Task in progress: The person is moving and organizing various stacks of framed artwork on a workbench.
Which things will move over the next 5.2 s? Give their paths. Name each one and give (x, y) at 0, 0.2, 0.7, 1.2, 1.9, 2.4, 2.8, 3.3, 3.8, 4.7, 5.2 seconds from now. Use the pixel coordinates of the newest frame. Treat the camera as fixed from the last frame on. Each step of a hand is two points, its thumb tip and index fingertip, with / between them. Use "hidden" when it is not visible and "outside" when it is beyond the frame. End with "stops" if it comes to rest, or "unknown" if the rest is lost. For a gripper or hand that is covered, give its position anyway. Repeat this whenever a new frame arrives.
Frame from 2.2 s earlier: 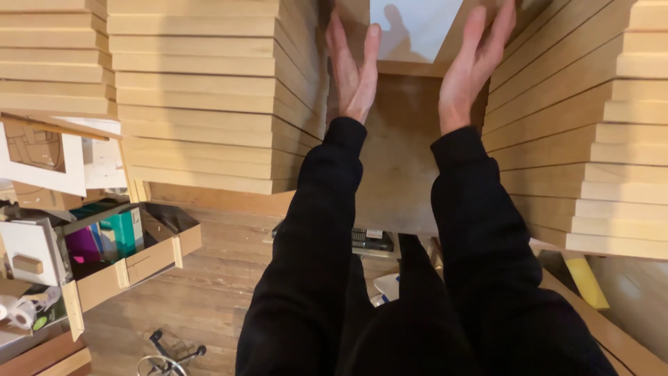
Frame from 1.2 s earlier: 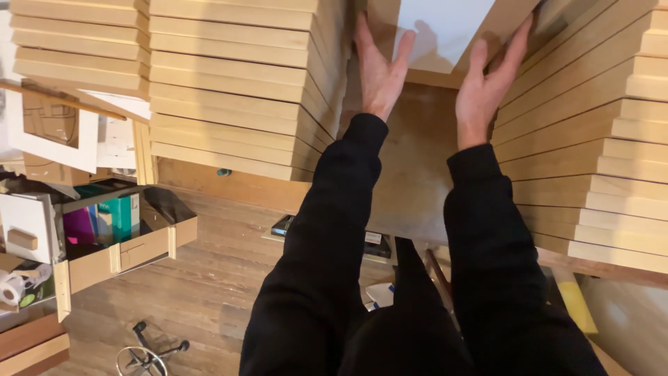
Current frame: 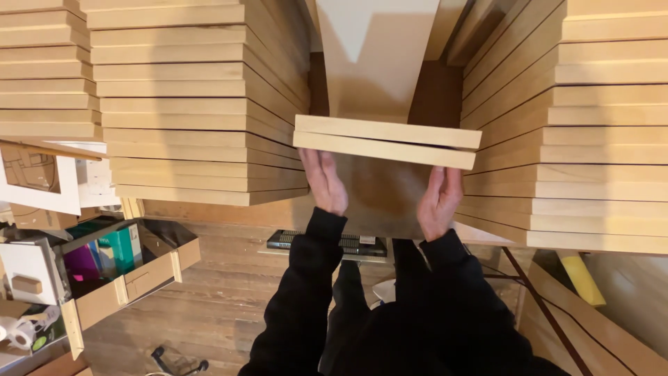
pair of wooden frames with brown backing: (386, 142) (385, 146) (395, 150) (414, 155) (408, 140) (403, 133) (400, 123) (403, 119) (396, 57) (397, 28) (412, 44)
white-backed panel: (374, 54) (374, 54) (374, 54) (374, 52) (383, 39) (384, 56) (384, 56) (384, 56) (384, 56) hidden hidden
left hand: (327, 152)/(314, 128) (317, 164)/(292, 120) (311, 140)/(300, 119) (317, 148)/(302, 129) (314, 140)/(306, 122) (316, 132)/(308, 114) (314, 130)/(310, 108) (332, 140)/(326, 119) (323, 82)/(319, 66) (319, 40)/(320, 30) (370, 185)/(352, 150)
right hand: (443, 164)/(445, 145) (443, 166)/(444, 149) (468, 100)/(457, 80) (412, 51)/(407, 30) (418, 69)/(424, 28) (430, 209)/(466, 162) (440, 151)/(446, 133) (445, 147)/(450, 131) (447, 93)/(448, 71) (444, 58)/(447, 28) (407, 121)/(418, 93)

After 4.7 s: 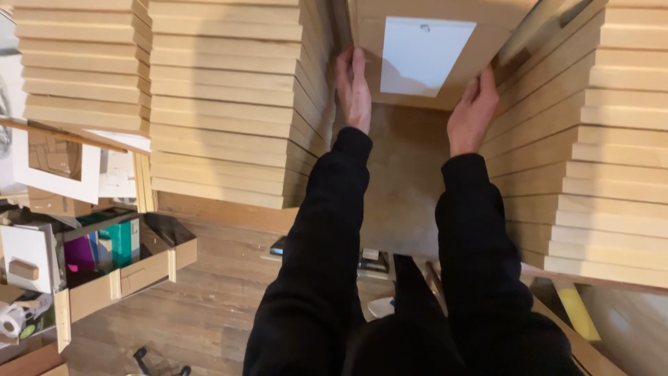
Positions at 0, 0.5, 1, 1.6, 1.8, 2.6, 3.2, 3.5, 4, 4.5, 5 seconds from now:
pair of wooden frames with brown backing: (423, 47) (389, 92) stops
framed red picture with pale blue figure: (219, 195) (219, 195) (219, 195) (219, 260) (217, 265) (236, 221) (232, 200) (239, 199) (234, 199) (236, 201) (229, 205)
framed dark picture with white outlines: (86, 122) (86, 122) (86, 122) (86, 122) (86, 122) (86, 122) (86, 122) (86, 122) (86, 122) (86, 122) (70, 183)
left hand: (355, 53)/(354, 43) (399, 197)/(386, 162) (178, 171)/(160, 155) (174, 241)/(170, 216) (173, 267)/(167, 239) (189, 219)/(187, 197) (198, 198)/(182, 178) (200, 195)/(188, 176) (200, 199)/(184, 177) (190, 197)/(178, 176) (117, 150)/(89, 122)
right hand: (473, 82)/(479, 54) (433, 138)/(448, 112) (305, 209)/(318, 181) (282, 273)/(283, 255) (282, 291)/(281, 275) (297, 239)/(306, 218) (279, 225)/(293, 197) (283, 223)/(294, 197) (281, 223)/(287, 198) (280, 224)/(285, 202) (274, 224)/(289, 195)

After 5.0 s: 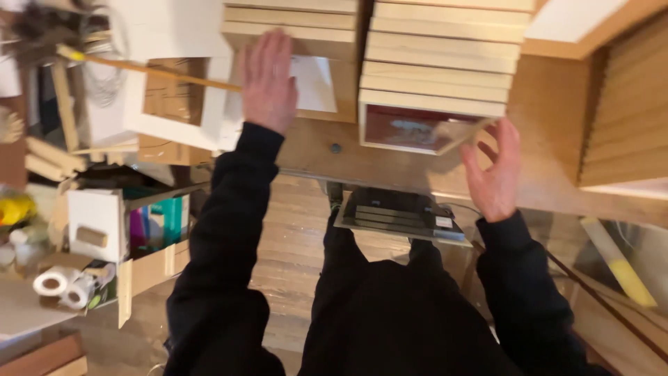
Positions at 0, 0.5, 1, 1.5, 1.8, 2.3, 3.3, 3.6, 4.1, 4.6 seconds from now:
framed red picture with pale blue figure: (423, 125) (427, 113) stops
framed dark picture with white outlines: (303, 75) (308, 96) (280, 108) (483, 277) (546, 264) outside (634, 3) outside outside outside
left hand: (286, 75)/(286, 33) (290, 77)/(296, 62) (249, 116)/(252, 97) (469, 289)/(531, 285) outside outside outside outside outside outside
right hand: (467, 148)/(497, 113) (483, 194)/(489, 173) (433, 215)/(428, 202) (474, 233)/(422, 246) (575, 277)/(541, 257) outside outside outside outside outside

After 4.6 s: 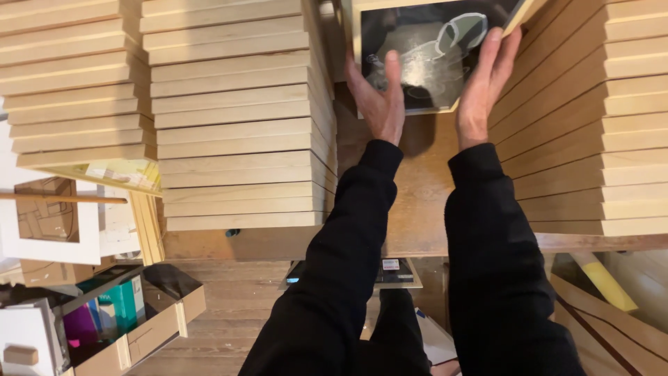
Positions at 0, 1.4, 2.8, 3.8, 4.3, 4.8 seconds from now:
framed red picture with pale blue figure: (242, 220) (275, 217) (426, 136) (412, 86) (415, 80) (421, 81)
framed dark picture with white outlines: (428, 52) (395, 91) (395, 91) hidden hidden hidden
left hand: (395, 58)/(347, 51) (239, 233)/(224, 213) (351, 151)/(346, 128) (351, 108)/(346, 85) (349, 109)/(340, 85) (354, 119)/(336, 99)
right hand: (495, 36)/(501, 13) (319, 243)/(321, 215) (471, 154)/(479, 128) (466, 102)/(470, 86) (459, 103)/(463, 89) (466, 117)/(474, 94)

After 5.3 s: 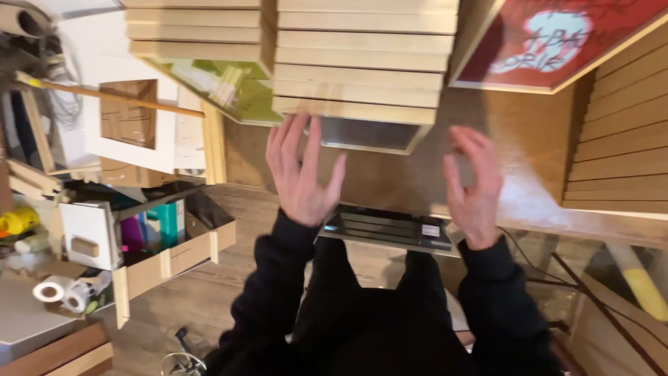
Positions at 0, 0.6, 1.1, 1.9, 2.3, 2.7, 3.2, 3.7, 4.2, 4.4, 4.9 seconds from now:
framed grey picture with brown and white backing: (357, 125) (340, 148) (330, 151) (321, 156) (327, 153) (330, 157) (313, 157) (319, 163) (334, 172) (334, 172) (340, 169)
small teal stamp: (289, 160) (289, 160) (289, 160) (289, 160) (289, 160) (274, 149) (355, 192) (355, 194) (353, 207) (338, 210) (264, 195)
left hand: (347, 157)/(325, 124) (312, 184)/(319, 172) (306, 201)/(313, 194) (300, 197)/(303, 185) (276, 168)/(259, 149) (283, 154)/(274, 143) (364, 195)/(345, 177) (367, 196)/(350, 176) (365, 209)/(348, 190) (352, 209)/(332, 192) (281, 199)/(272, 181)
right hand: (452, 155)/(457, 131) (440, 125)/(421, 95) (429, 118)/(412, 89) (387, 211)/(389, 192) (392, 202)/(396, 190) (399, 202)/(403, 190) (390, 210)/(392, 192) (424, 197)/(411, 182) (410, 193)/(406, 178) (409, 196)/(403, 181) (405, 198)/(400, 183)

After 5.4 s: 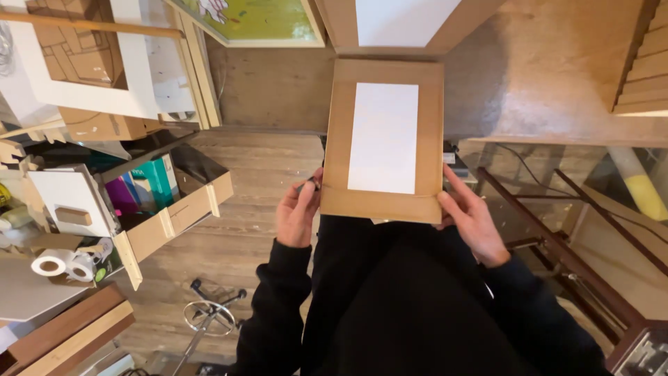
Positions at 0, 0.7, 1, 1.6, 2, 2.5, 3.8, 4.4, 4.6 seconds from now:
framed grey picture with brown and white backing: (383, 139) (472, 157) (532, 102) (530, 83) (539, 99) stops
small teal stamp: (310, 185) (399, 193) (457, 140) (469, 128) (522, 172) (610, 173) (515, 129) (428, 76) (423, 67)
small black stamp cap: hidden hidden hidden hidden (485, 182) (480, 176) (445, 172) (351, 111) (357, 97)
left hand: (308, 185)/(315, 182) (396, 194)/(392, 182) (450, 144)/(443, 134) (464, 134)/(453, 127) (490, 182)/(495, 159) (482, 187)/(482, 166) (453, 177)/(447, 161) (363, 120)/(351, 96) (365, 102)/(356, 69)
right hand: (443, 194)/(444, 165) (483, 227)/(488, 206) (538, 180)/(546, 161) (544, 157)/(555, 137) (499, 176)/(510, 155) (584, 180)/(573, 173) (505, 131)/(515, 124) (417, 87)/(434, 84) (413, 73)/(429, 72)

